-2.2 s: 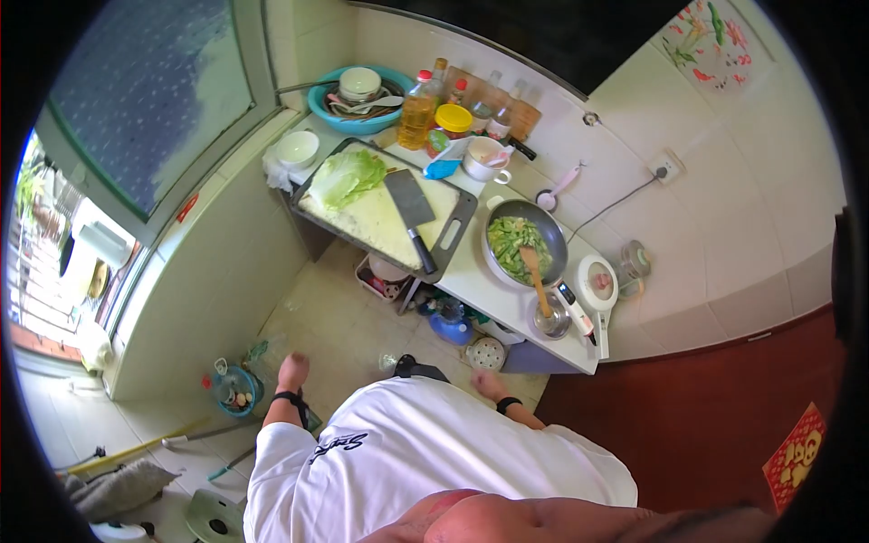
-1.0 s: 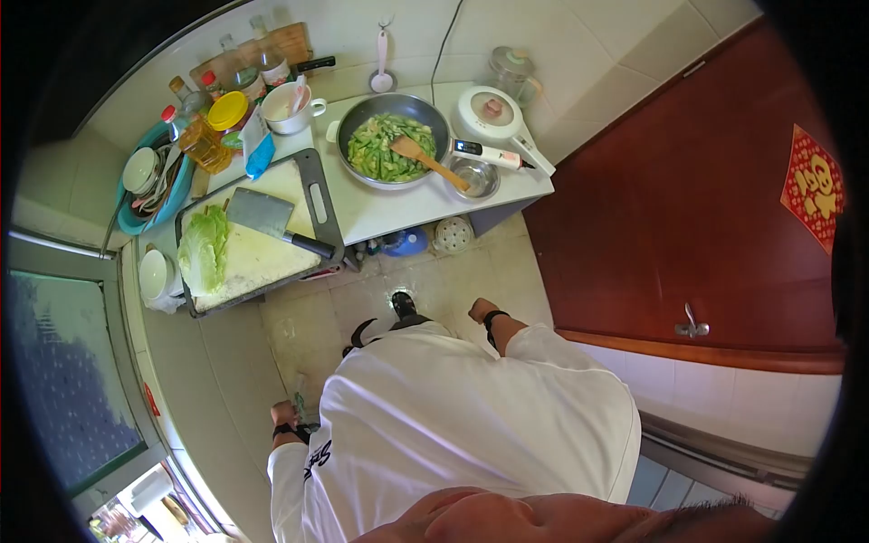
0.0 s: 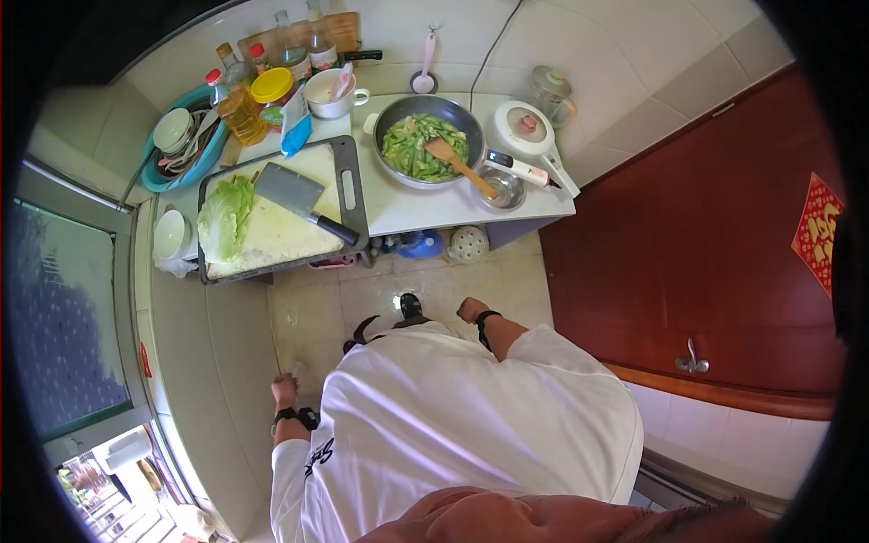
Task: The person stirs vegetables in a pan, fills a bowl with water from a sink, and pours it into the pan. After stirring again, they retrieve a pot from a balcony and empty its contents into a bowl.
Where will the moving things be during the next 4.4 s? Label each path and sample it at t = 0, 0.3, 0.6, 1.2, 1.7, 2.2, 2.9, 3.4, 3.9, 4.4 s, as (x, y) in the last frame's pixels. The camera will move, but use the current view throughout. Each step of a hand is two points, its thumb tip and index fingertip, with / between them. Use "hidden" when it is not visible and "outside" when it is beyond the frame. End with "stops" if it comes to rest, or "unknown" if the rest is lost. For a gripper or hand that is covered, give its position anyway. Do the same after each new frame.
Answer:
right hand: (461, 314)/(464, 318) (447, 301)/(451, 305) (445, 303)/(450, 306) (450, 307)/(457, 311) (452, 309)/(455, 310) (450, 307)/(455, 311) (450, 306)/(454, 309) (449, 304)/(454, 306) (449, 309)/(453, 310) (448, 310)/(452, 314)

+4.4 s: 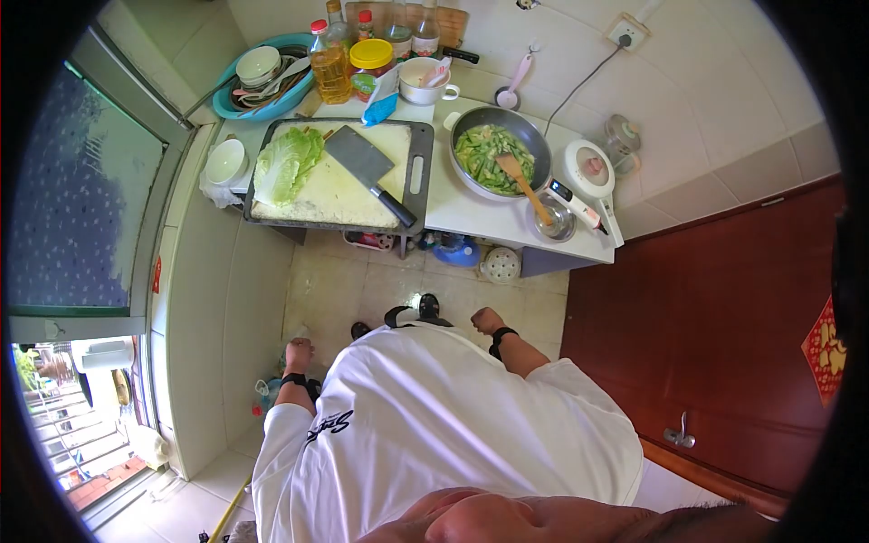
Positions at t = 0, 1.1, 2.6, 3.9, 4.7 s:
left hand: (307, 340)/(311, 344) (309, 338)/(312, 342) (308, 338)/(312, 343) (329, 324)/(328, 329) (382, 301)/(381, 303)
right hand: (471, 319)/(473, 325) (473, 322)/(475, 325) (472, 324)/(474, 327) (477, 384)/(475, 388) (545, 246)/(548, 239)

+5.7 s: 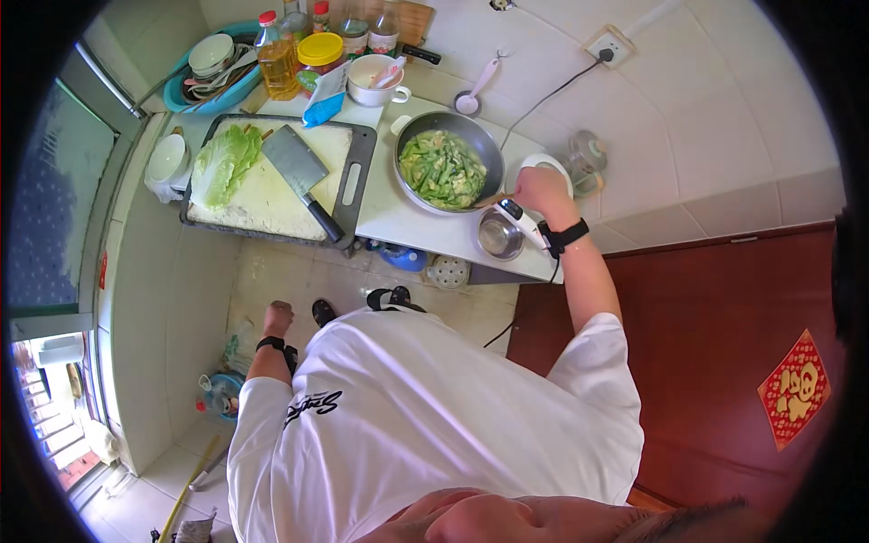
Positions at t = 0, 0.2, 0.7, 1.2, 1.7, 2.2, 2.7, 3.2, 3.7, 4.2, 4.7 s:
wooden spatula: (489, 201) (479, 189) (477, 205) (494, 178) (478, 153) (465, 166) (463, 159) (462, 171) (450, 177) (485, 181) (508, 165)
right hand: (521, 195)/(523, 191) (495, 196)/(498, 192) (502, 205)/(504, 202) (512, 181)/(515, 177) (497, 164)/(498, 158) (478, 178)/(480, 173) (481, 168)/(482, 164) (478, 179)/(479, 176) (464, 186)/(466, 187) (506, 187)/(509, 185) (525, 169)/(524, 161)

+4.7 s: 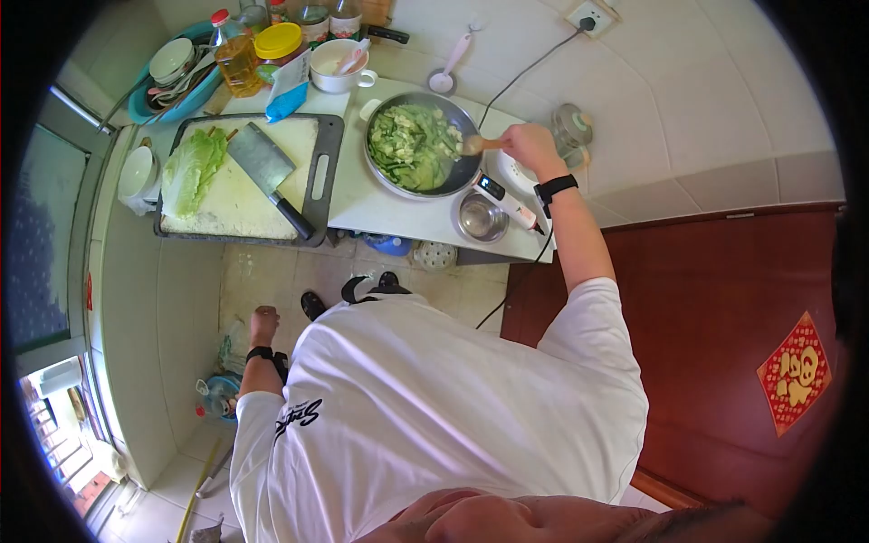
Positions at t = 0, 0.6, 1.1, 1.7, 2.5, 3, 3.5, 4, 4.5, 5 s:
wooden spatula: (486, 144) (467, 146) (447, 141) (466, 159) (443, 144) (449, 140) (429, 165) (483, 160) (442, 127) (468, 180)
left hand: (272, 307)/(275, 312) (270, 322)/(273, 325) (265, 310)/(269, 312) (266, 317)/(269, 320) (269, 309)/(272, 312) (267, 313)/(271, 317) (270, 322)/(274, 326) stops
right hand: (503, 147)/(502, 139) (492, 153)/(492, 143) (458, 151)/(460, 144) (484, 160)/(488, 157) (457, 152)/(460, 150) (462, 148)/(465, 146) (443, 179)/(447, 177) (501, 160)/(506, 158) (461, 134)/(461, 128) (486, 174)/(491, 170)

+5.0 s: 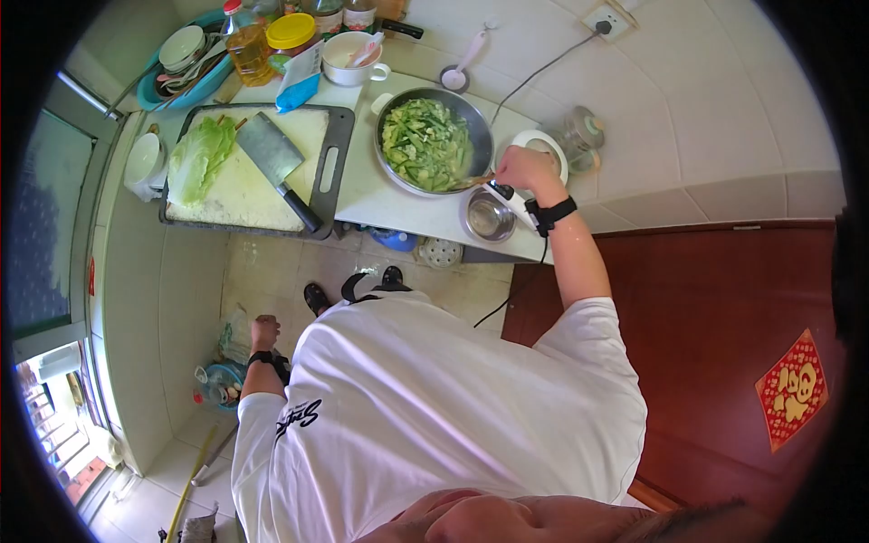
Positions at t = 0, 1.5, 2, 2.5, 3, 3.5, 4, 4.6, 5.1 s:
wooden spatula: (478, 179) (467, 136) (463, 127) (443, 132) (420, 125) (419, 141) (422, 158) (475, 150) (485, 150)
left hand: (273, 316)/(275, 319) (270, 299)/(272, 301) (271, 321)/(274, 324) (265, 313)/(269, 314) (259, 311)/(263, 315) (256, 312)/(261, 315) (261, 311)/(265, 315) (296, 330)/(298, 333) (290, 339)/(291, 341)
right hand: (496, 174)/(501, 170) (492, 176)/(485, 152) (474, 142)/(463, 129) (461, 155)/(444, 138) (452, 150)/(431, 137) (456, 162)/(432, 151) (465, 177)/(445, 170) (500, 177)/(489, 160) (504, 190)/(503, 173)

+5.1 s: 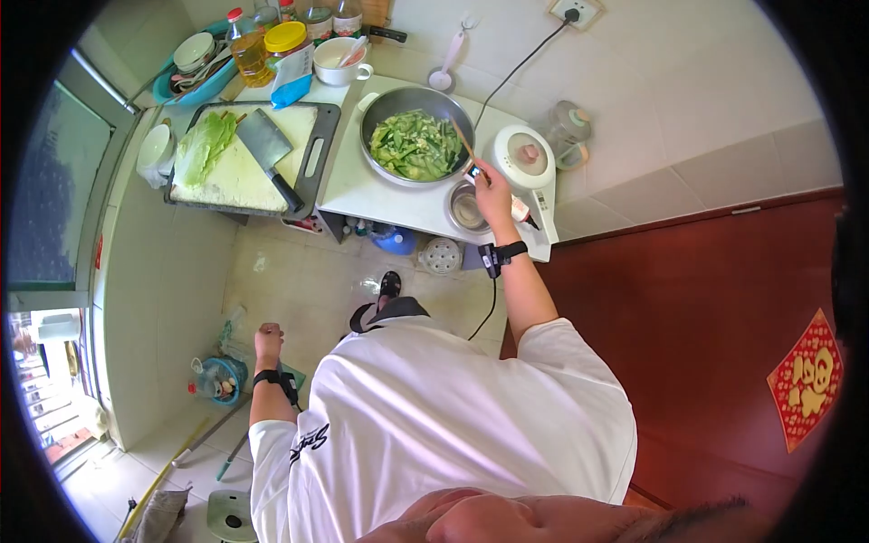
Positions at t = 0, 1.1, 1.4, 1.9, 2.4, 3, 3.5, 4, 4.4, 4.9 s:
wooden spatula: (464, 141) (426, 162) (426, 162) (426, 162) (426, 162) (426, 162) hidden hidden hidden hidden
small stainless steel bowl: (467, 206) (467, 206) (470, 217) (331, 260) (219, 167) stops
left hand: (276, 325)/(278, 327) (279, 361)/(283, 367) (270, 340)/(273, 342) (262, 355)/(265, 358) (188, 362)/(191, 363) (56, 379)/(57, 372) (51, 377)/(53, 373) (51, 361)/(60, 368) (50, 369)/(50, 368) (52, 416)/(51, 415)
right hand: (479, 174)/(478, 158) (478, 246)/(475, 255) (480, 230)/(481, 240) (362, 248)/(357, 244) (233, 177)/(242, 182) (207, 264)/(211, 257) (231, 253)/(238, 249) (229, 261)/(236, 259) (222, 260)/(228, 258) (207, 256)/(213, 254)

